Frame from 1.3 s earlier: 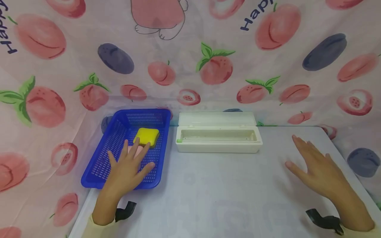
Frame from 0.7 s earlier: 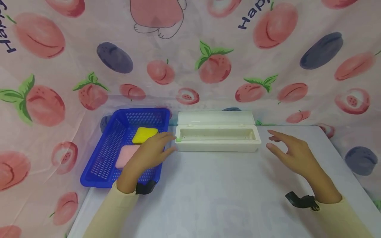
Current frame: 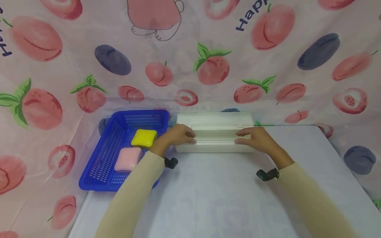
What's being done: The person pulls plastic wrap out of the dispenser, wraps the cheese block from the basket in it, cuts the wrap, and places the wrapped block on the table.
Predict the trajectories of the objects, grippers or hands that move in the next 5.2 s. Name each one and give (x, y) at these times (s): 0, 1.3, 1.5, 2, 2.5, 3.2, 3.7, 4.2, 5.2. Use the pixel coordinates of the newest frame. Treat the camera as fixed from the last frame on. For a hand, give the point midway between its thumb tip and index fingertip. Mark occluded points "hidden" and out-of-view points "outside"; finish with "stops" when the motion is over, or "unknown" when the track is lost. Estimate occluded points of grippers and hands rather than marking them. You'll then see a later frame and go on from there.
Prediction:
left hand: (196, 139) (195, 139) (196, 138) (195, 134) (194, 133) (194, 131) (193, 131) (194, 134) (193, 129)

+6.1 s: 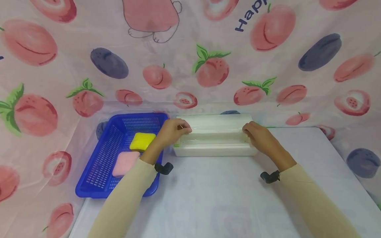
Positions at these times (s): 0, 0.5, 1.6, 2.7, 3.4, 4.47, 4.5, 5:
clear plastic wrap sheet: (216, 134) (218, 129) (218, 134) (223, 166) (221, 188) (226, 169) (226, 166) (227, 149)
left hand: (192, 131) (191, 126) (187, 127) (187, 194) (193, 230) (188, 180) (187, 176) (182, 155)
right hand: (245, 132) (251, 125) (261, 122) (274, 171) (259, 220) (280, 174) (281, 171) (294, 148)

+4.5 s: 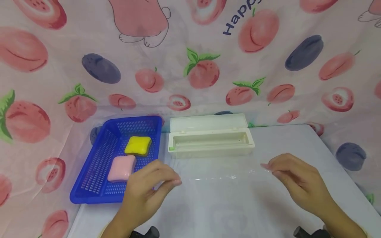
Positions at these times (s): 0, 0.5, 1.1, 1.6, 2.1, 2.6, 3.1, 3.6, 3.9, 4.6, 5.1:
clear plastic wrap sheet: (217, 168) (216, 153) (220, 198) (216, 195) (217, 197) stops
left hand: (180, 179) (173, 161) outside outside (201, 204) (200, 195) (197, 195) (187, 186) (131, 150) (117, 168) (117, 166)
right hand: (271, 171) (281, 149) (267, 233) (251, 233) (241, 186) (240, 193) stops

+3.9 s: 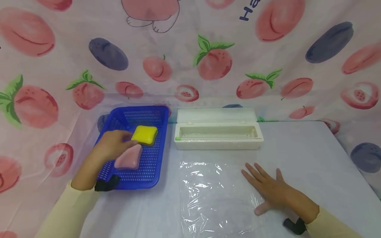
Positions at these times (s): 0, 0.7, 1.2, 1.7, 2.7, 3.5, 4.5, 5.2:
pink cheese block: (129, 157) (128, 157) (128, 157) (125, 147) (224, 185) (223, 188) stops
left hand: (137, 141) (123, 158) (123, 156) (121, 146) (215, 183) (216, 186) (204, 224) (196, 237)

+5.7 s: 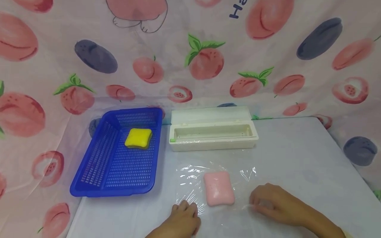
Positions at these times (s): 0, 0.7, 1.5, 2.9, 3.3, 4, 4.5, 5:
pink cheese block: (219, 188) (219, 188) (219, 188) (219, 186) (219, 185) (218, 167) (215, 159) (215, 157)
clear plastic wrap sheet: (218, 184) (217, 182) (217, 180) (216, 177) (217, 175) (216, 162) (215, 157) (215, 156)
left hand: (195, 233) (199, 228) (188, 191) (217, 201) (213, 192) (212, 170) (206, 154) (204, 151)
right hand: (254, 207) (252, 198) (250, 183) (227, 191) (222, 185) (223, 168) (221, 148) (224, 148)

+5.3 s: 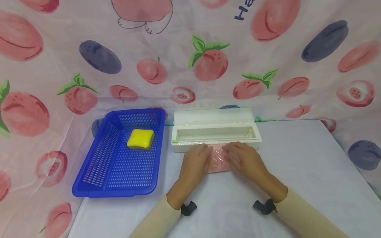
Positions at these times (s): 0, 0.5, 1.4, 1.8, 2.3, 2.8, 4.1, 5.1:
green slide cutter: (175, 141) (175, 141) (175, 141) (177, 141) (184, 141) (206, 141) (252, 138) (257, 138)
left hand: (211, 151) (203, 149) (178, 143) (178, 143) (178, 143) (178, 144) (178, 144) (187, 150)
right hand: (226, 151) (222, 148) (179, 140) (181, 140) (186, 139) (207, 139) (251, 137) (254, 152)

